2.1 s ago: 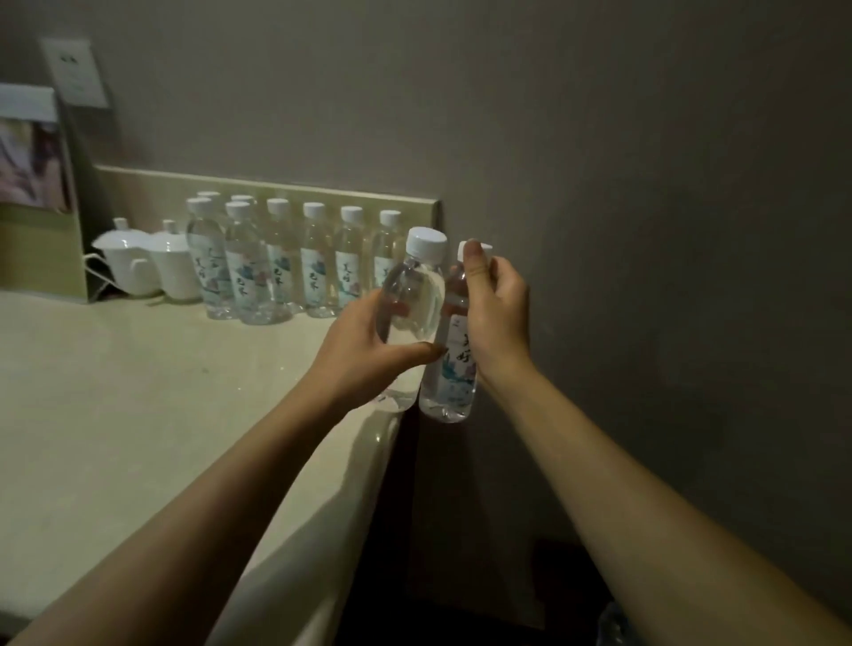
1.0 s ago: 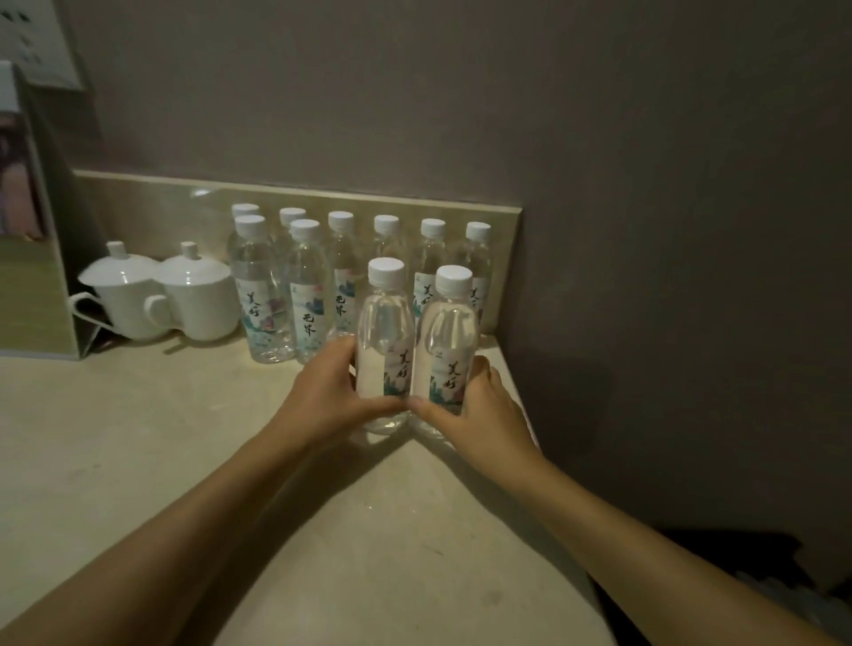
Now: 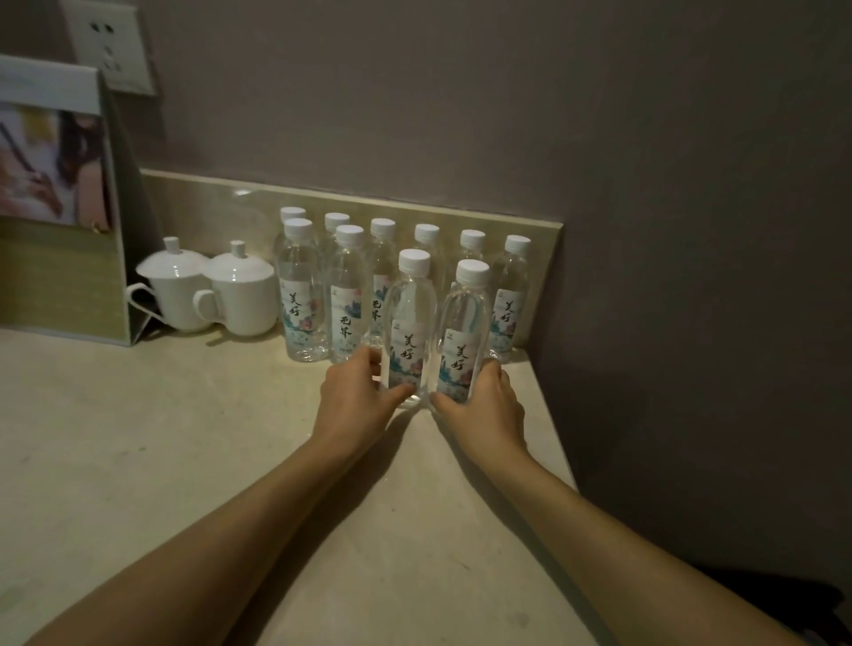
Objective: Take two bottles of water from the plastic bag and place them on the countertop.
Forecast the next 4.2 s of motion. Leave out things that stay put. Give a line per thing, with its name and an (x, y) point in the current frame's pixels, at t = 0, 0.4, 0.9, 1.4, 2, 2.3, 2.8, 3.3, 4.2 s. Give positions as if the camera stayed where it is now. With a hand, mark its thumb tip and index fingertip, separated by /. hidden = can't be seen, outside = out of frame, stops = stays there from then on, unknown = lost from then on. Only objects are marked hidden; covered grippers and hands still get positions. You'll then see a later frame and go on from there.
clear water bottle with white cap: (407, 329) (403, 316) (400, 307) (396, 301) stops
clear water bottle with white cap: (461, 340) (452, 326) (448, 316) (444, 310) stops
left hand: (412, 383)/(393, 358) (408, 364)/(381, 348) (410, 351)/(382, 338) (406, 345)/(378, 334) (405, 343)/(373, 330) (406, 343)/(375, 334) (406, 345)/(375, 334) (407, 345)/(374, 331) (410, 339)/(385, 339)
right hand: (428, 390)/(472, 363) (424, 372)/(467, 350) (420, 361)/(462, 343) (417, 356)/(460, 338) (418, 350)/(460, 334) (420, 351)/(459, 333) (420, 350)/(460, 334) (418, 349)/(460, 332) (431, 348)/(460, 336)

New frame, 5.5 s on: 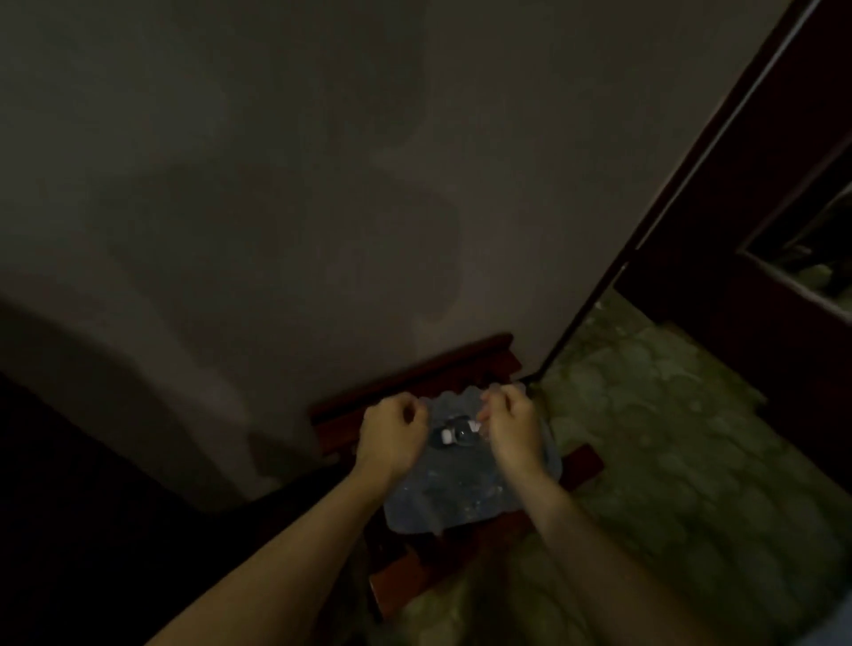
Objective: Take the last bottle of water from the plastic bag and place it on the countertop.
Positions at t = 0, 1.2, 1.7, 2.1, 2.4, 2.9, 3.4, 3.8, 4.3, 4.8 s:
clear water bottle with white cap: (459, 432) hidden (469, 428) (461, 431) (457, 410) (463, 378) (467, 333) (370, 275) outside hidden
clear plastic wrap bag: (466, 469) (475, 429) (480, 432) (469, 434) (460, 436) (468, 408) (456, 418) stops
left hand: (421, 402)/(424, 429) (459, 432)/(454, 433) (455, 416)/(456, 433) unknown

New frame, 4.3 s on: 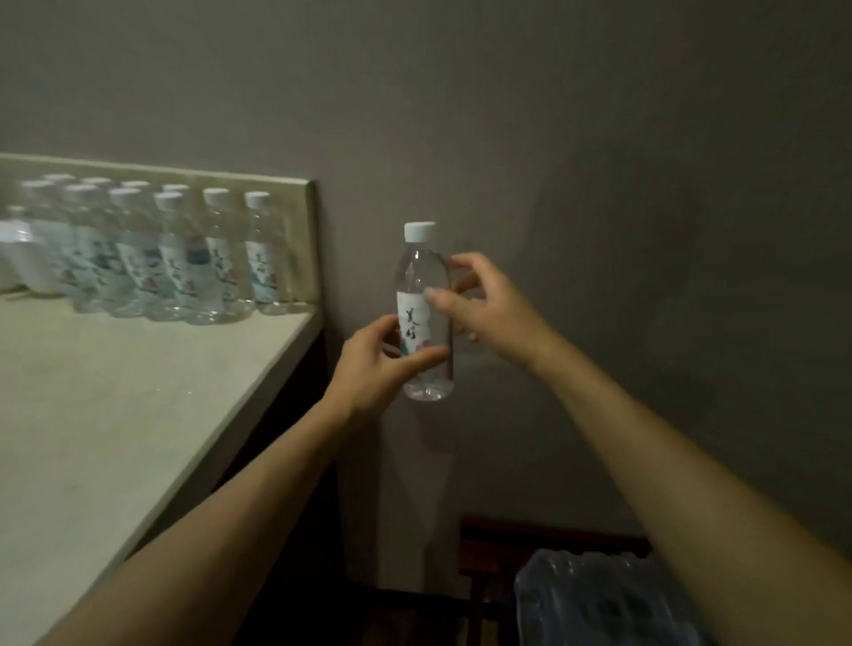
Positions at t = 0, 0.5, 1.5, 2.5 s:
clear water bottle with white cap: (425, 314) (248, 253) (226, 265) (231, 264)
left hand: (448, 353)/(427, 328) (246, 288)/(218, 260) (209, 305)/(203, 297) (210, 301)/(206, 294)
right hand: (428, 292)/(441, 266) (199, 284)/(250, 286) (203, 291)/(244, 280) (215, 291)/(253, 278)

